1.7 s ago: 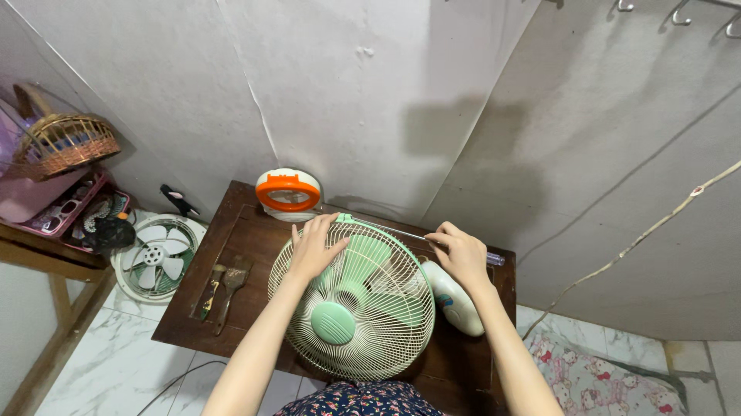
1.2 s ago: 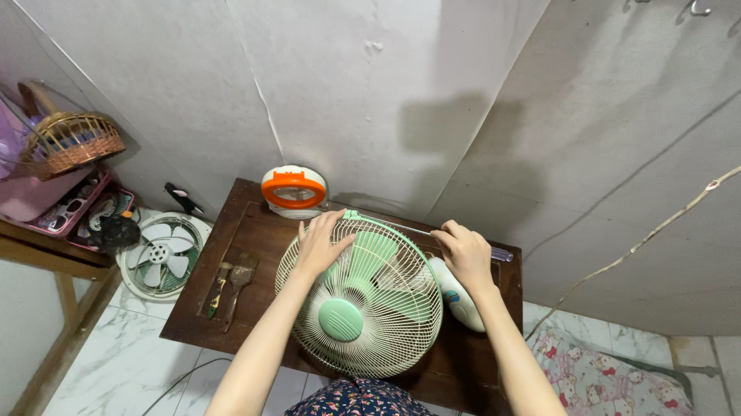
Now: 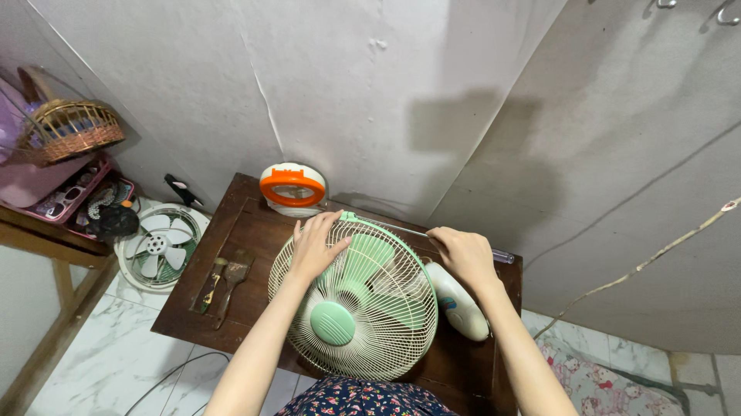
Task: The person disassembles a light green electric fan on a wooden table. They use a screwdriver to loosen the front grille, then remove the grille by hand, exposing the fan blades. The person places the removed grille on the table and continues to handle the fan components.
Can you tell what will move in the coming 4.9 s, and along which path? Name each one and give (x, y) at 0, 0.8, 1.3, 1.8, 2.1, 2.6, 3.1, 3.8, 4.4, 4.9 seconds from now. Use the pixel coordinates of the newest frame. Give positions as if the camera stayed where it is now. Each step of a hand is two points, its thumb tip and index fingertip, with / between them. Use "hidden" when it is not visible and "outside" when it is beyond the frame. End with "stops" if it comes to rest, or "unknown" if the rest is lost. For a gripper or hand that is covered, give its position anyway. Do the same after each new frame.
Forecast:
right hand: (433, 242)/(431, 235) (441, 245)/(429, 232) (440, 238)/(435, 232) (447, 254)/(438, 236) (453, 251)/(449, 243) (463, 260)/(463, 249) (461, 252)/(457, 243) (468, 257)/(465, 241) (472, 258)/(479, 253) (464, 258)/(473, 245)

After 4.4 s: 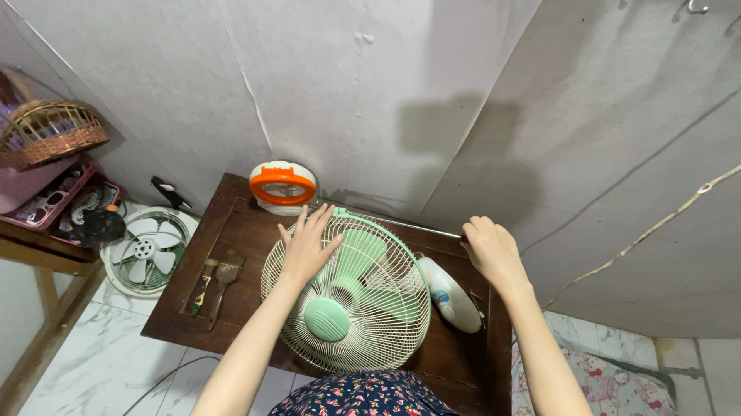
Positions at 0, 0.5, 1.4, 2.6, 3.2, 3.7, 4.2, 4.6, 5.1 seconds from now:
right hand: (463, 245)/(470, 239) (455, 245)/(464, 231) (454, 241)/(465, 231) (457, 242)/(463, 237) (456, 244)/(466, 237) (456, 249)/(463, 239) (456, 249)/(467, 241) (450, 252)/(463, 243) (451, 248)/(455, 243)

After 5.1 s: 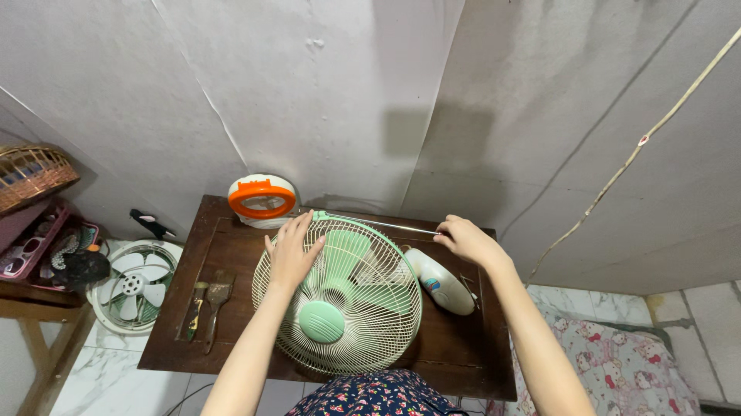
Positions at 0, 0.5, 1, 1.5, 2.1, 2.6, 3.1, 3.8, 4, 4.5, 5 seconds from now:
right hand: (433, 238)/(438, 233) (437, 229)/(444, 221) (433, 231)/(442, 228) (430, 228)/(443, 219) (436, 228)/(443, 222) (437, 224)/(442, 217) (439, 229)/(445, 223) (440, 234)/(442, 215) (437, 231)/(443, 227) (437, 226)/(444, 214) (440, 231)/(445, 223)

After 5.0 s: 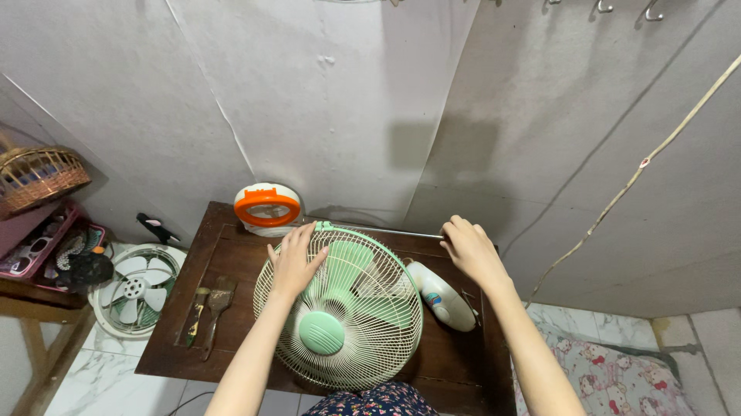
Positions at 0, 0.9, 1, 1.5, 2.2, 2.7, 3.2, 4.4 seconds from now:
right hand: (441, 243)/(446, 235) (447, 229)/(443, 221) (448, 238)/(442, 221) (447, 236)/(446, 235) (439, 242)/(445, 237) (443, 235)/(446, 230) (437, 241)/(446, 235) (445, 231)/(446, 231)

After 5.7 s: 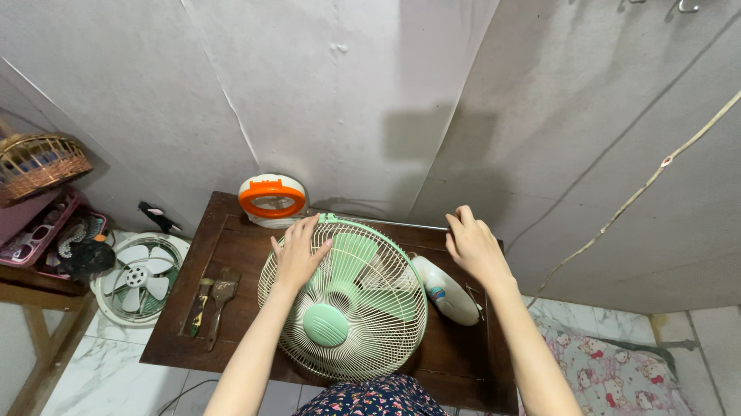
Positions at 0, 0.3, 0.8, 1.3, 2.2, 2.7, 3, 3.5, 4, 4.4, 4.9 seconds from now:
right hand: (447, 235)/(449, 216) (450, 232)/(453, 228) (444, 237)/(447, 218) (443, 234)/(451, 231) (440, 239)/(443, 222) (441, 240)/(450, 233) (440, 239)/(450, 234) (444, 236)/(448, 225) (450, 228)/(451, 231) (442, 234)/(445, 217) (440, 236)/(447, 228)

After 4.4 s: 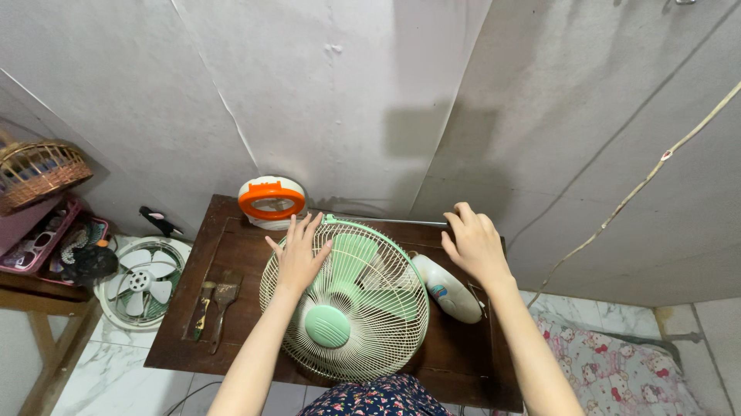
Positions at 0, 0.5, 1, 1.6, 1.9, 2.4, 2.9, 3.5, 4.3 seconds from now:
right hand: (445, 233)/(448, 216) (443, 234)/(450, 226) (449, 224)/(452, 220) (447, 228)/(450, 220) (452, 222)/(452, 223) (445, 235)/(448, 222) (451, 230)/(454, 230) stops

